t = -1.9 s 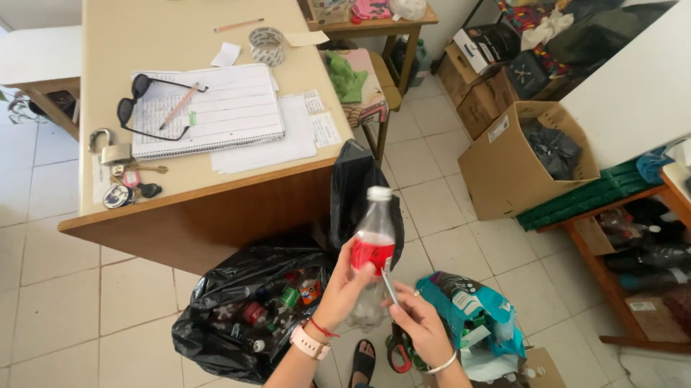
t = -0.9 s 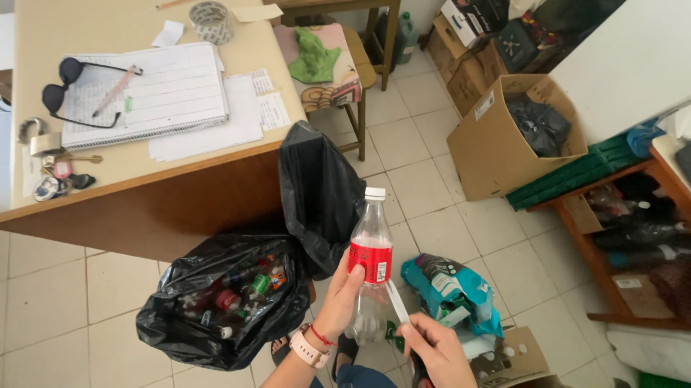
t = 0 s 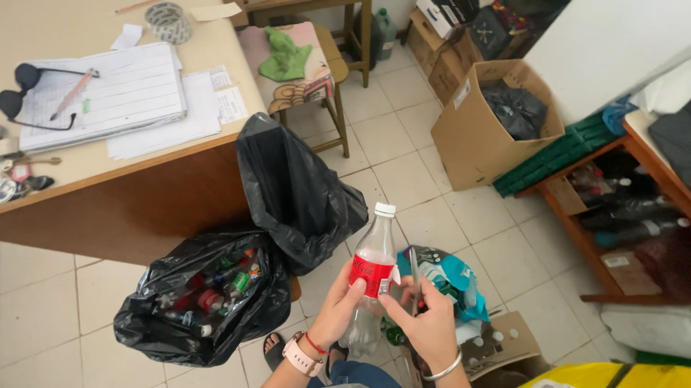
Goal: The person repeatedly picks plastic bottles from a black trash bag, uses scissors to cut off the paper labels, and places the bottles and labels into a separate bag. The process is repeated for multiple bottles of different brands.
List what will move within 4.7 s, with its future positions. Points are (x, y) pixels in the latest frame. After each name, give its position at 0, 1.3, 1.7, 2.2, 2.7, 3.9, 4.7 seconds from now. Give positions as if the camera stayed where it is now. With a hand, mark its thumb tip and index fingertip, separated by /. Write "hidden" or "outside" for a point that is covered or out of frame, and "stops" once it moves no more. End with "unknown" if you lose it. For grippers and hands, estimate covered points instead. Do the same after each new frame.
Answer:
red and black scissors: (416, 291) (437, 300) (430, 299) (426, 293) (407, 298) (399, 311) (417, 323)
clear Coca-Cola bottle: (371, 280) (369, 283) (379, 283) (374, 285) (361, 287) (365, 293) (369, 300)
red Coca-Cola label: (371, 277) (372, 279) (380, 281) (377, 278) (367, 274) (373, 279) (380, 290)
left hand: (361, 279)/(373, 253) (362, 281)/(373, 263) (378, 286)/(373, 260) (366, 277)/(376, 266) (341, 263)/(388, 277) (358, 266)/(393, 285) (367, 275)/(392, 299)
right hand: (385, 296)/(396, 288) (416, 293)/(419, 295) (408, 279)/(406, 277) (403, 275)/(402, 277) (387, 293)/(383, 274) (400, 311)/(389, 302) (399, 310)/(398, 306)

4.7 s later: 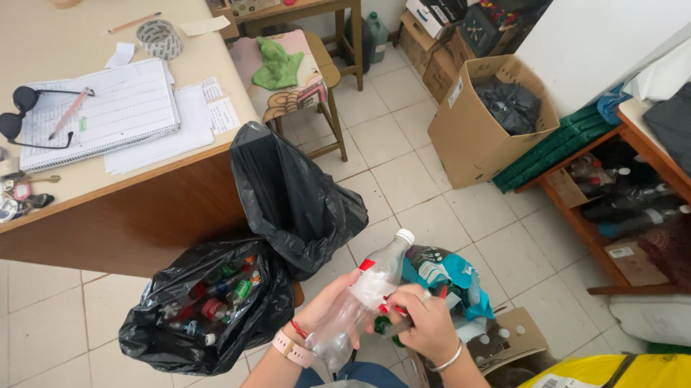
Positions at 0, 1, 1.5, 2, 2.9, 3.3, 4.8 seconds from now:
red and black scissors: (410, 318) (410, 312) (472, 285) (466, 358) (478, 357) (420, 343) (255, 307)
clear Coca-Cola bottle: (363, 297) (354, 288) (359, 302) (284, 251) hidden hidden hidden
red Coca-Cola label: (374, 287) (367, 279) (452, 235) (452, 309) (443, 311) stops
black trash bag: (295, 199) (295, 199) (295, 199) (295, 199) (273, 199) (261, 190) (261, 190)
left hand: (360, 272)/(386, 296) (346, 267)/(383, 274) (362, 298)/(369, 285) (296, 272)/(273, 250) (282, 247)/(258, 241) (236, 324)/(241, 319) (174, 251)/(194, 223)
right hand: (393, 306)/(391, 302) (393, 304)/(393, 295) (475, 243)/(473, 241) (471, 320)/(475, 328) (479, 340)/(478, 322) (409, 310)/(409, 323) (242, 284)/(247, 287)

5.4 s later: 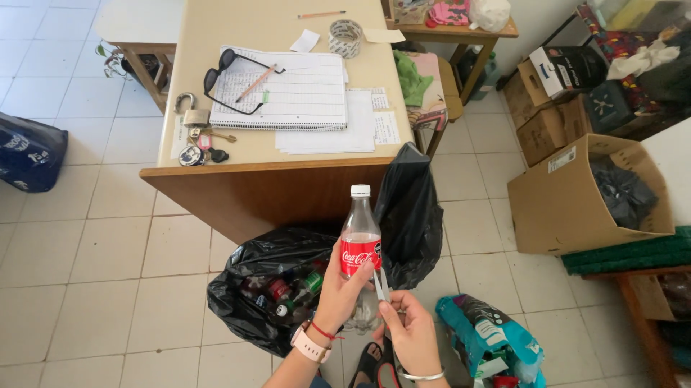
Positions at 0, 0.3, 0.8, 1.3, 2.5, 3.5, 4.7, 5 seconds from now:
red and black scissors: (384, 329) (390, 327) (404, 332) (419, 309) (450, 335) (426, 331) (426, 262) (455, 320)
clear Coca-Cola bottle: (360, 259) (352, 252) (373, 267) (381, 287) (427, 305) (403, 297) (408, 228) hidden
red Coca-Cola label: (361, 254) (350, 249) (371, 263) (378, 284) (409, 310) (379, 274) (327, 308) (384, 325)
left hand: (371, 263)/(359, 234) (356, 253)/(347, 230) (370, 263)/(378, 251) (391, 300)/(374, 263) (388, 290)/(392, 286) (370, 290)/(381, 287) (311, 294)/(324, 300) (385, 317)/(385, 307)
right hand: (383, 302)/(381, 304) (383, 303)/(384, 313) (395, 292)/(395, 302) (412, 282)/(409, 285) (436, 291)/(436, 276) (415, 283)/(414, 278) (411, 231)/(426, 222) (399, 320)/(399, 312)

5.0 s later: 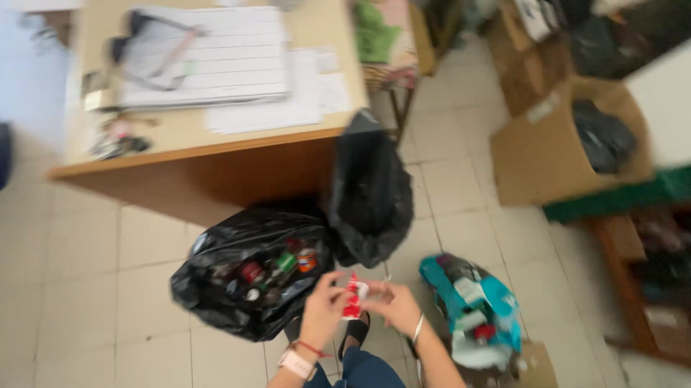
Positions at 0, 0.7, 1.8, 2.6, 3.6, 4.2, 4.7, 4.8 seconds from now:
red and black scissors: (425, 287) (481, 370) (480, 375) (340, 327) (338, 323) (365, 304) (351, 331) (348, 333)
red Coca-Cola label: (353, 299) (488, 339) hidden (480, 329) stops
Fanta bottle with orange cap: (307, 260) (307, 260) (307, 260) (287, 254) (270, 247) (297, 266) stops
orange Fanta label: (307, 260) (307, 260) (307, 260) (291, 258) (269, 264) (298, 279) stops
left hand: (349, 294)/(350, 283) (362, 296)/(361, 290) (256, 306)/(259, 303) (295, 247)/(287, 255) (275, 245)/(279, 221) (299, 260)/(297, 240) (292, 253)/(301, 233) (294, 255)/(300, 235)
right hand: (365, 295)/(366, 286) (498, 343)/(500, 351) (480, 312)/(472, 329) (334, 302)/(332, 307) (329, 297)/(326, 297) (358, 271)/(358, 270) (338, 305)/(338, 306) (337, 301)/(338, 301)

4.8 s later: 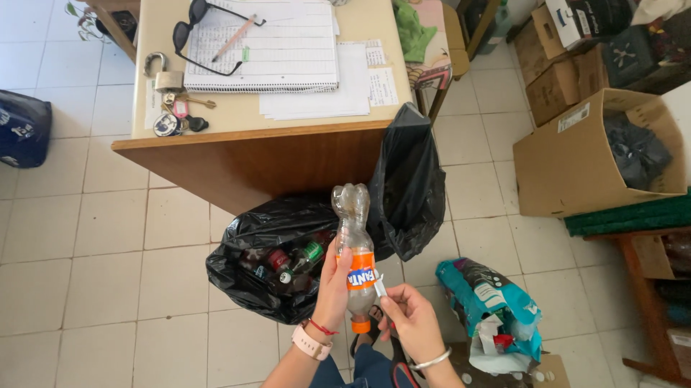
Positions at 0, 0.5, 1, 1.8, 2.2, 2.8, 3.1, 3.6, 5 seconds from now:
red and black scissors: (393, 334) hidden hidden outside hidden hidden hidden hidden (401, 330)
Fanta bottle with orange cap: (356, 259) (368, 269) (390, 254) (527, 329) (416, 231) (431, 227) (431, 227) (431, 227) hidden
orange Fanta label: (361, 271) (367, 278) (390, 262) (432, 228) (415, 338) (449, 329) (495, 361) hidden hidden
black trash bag: (407, 185) (407, 185) (407, 185) (407, 185) (407, 185) (397, 187) (371, 183) (367, 175) (401, 188)
left hand: (347, 251)/(351, 231) (350, 256)/(370, 240) (365, 246)/(371, 257) (417, 222)/(427, 224) (397, 316)/(401, 317) (420, 261)/(421, 249) (379, 243)/(382, 241) (382, 260)/(387, 251) (312, 268)/(310, 250)
right hand: (383, 301)/(382, 300) (386, 288)/(391, 282) (390, 311)/(387, 307) (534, 362)/(522, 357) (427, 249)/(437, 236) (449, 336)/(447, 343) (490, 368)/(490, 374) (443, 249)/(440, 250) (395, 338)/(392, 333)

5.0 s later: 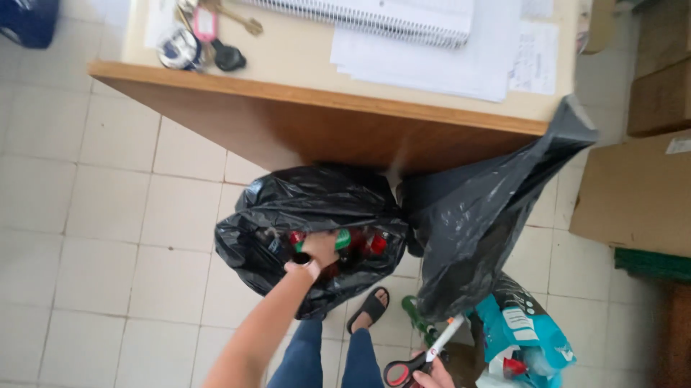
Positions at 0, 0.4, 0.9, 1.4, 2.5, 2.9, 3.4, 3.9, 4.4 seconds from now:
red and black scissors: (425, 356) (382, 339) (404, 347) (547, 349) outside outside outside outside outside
Sprite bottle with green cap: (329, 241) (347, 252) (389, 259) (418, 317) (528, 331) (514, 337) (534, 334) (438, 259) hidden
green Sprite label: (339, 239) (344, 256) (388, 262) (417, 320) (496, 321) (493, 328) (502, 344) (509, 354) outside
left hand: (336, 254)/(338, 232) (335, 275)/(345, 239) (376, 276)/(395, 273) (408, 329)/(431, 315) (488, 317)/(502, 326) (476, 292)/(493, 307) outside/(543, 357) (452, 252)/(451, 263) (424, 240)/(399, 224)
right hand: (418, 364)/(413, 354) (389, 356)/(374, 351) (400, 339)/(411, 366) (518, 330)/(519, 343) (530, 371)/(530, 330) (536, 377)/(507, 345) (552, 370)/(535, 340) (534, 361)/(533, 366) outside

